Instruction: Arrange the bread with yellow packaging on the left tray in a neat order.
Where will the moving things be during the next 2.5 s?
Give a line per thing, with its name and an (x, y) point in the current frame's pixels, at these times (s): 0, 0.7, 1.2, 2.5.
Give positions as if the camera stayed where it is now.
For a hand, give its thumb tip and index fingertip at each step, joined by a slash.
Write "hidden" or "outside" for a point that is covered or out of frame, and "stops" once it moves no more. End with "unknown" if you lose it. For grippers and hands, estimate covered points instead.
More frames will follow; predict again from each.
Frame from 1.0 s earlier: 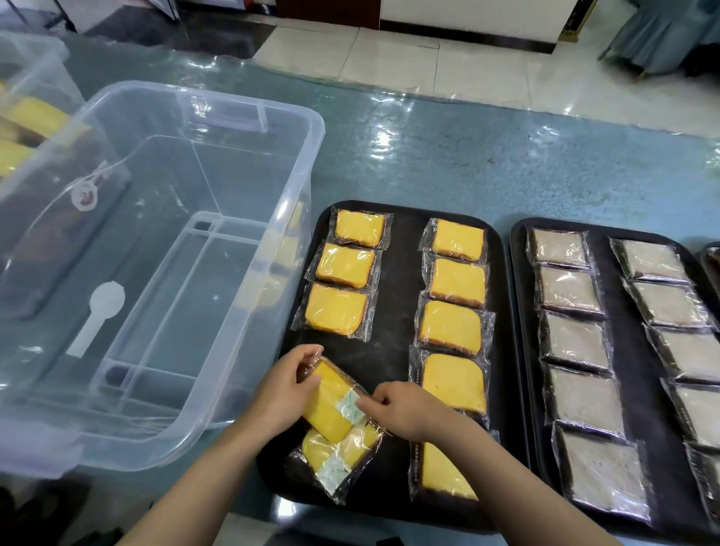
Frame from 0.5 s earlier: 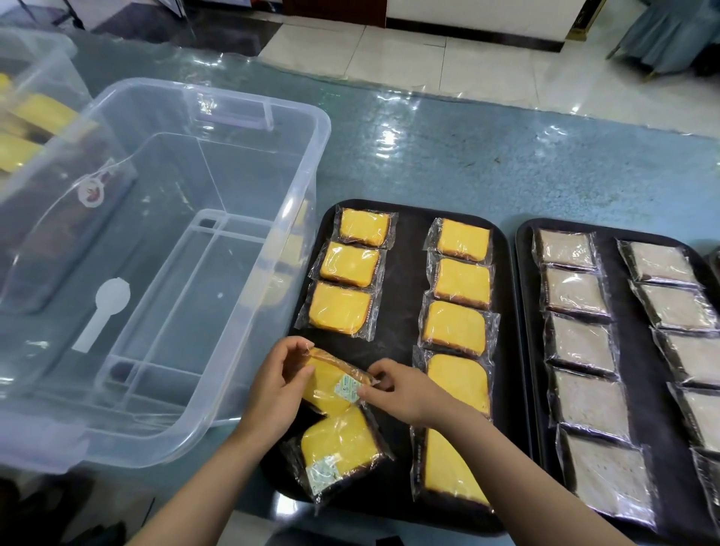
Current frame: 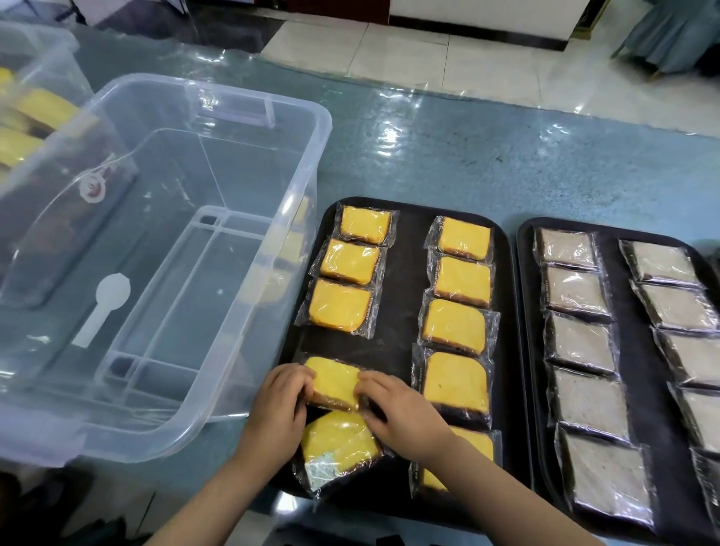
yellow bread slice in clear wrapper: (333, 382) (328, 359) stops
left hand: (295, 407)/(309, 396) (321, 404)/(328, 367) (342, 469)/(339, 433) (313, 459)/(321, 428)
right hand: (361, 408)/(352, 392) (358, 397)/(352, 355) (362, 472)/(350, 415) (349, 439)/(341, 410)

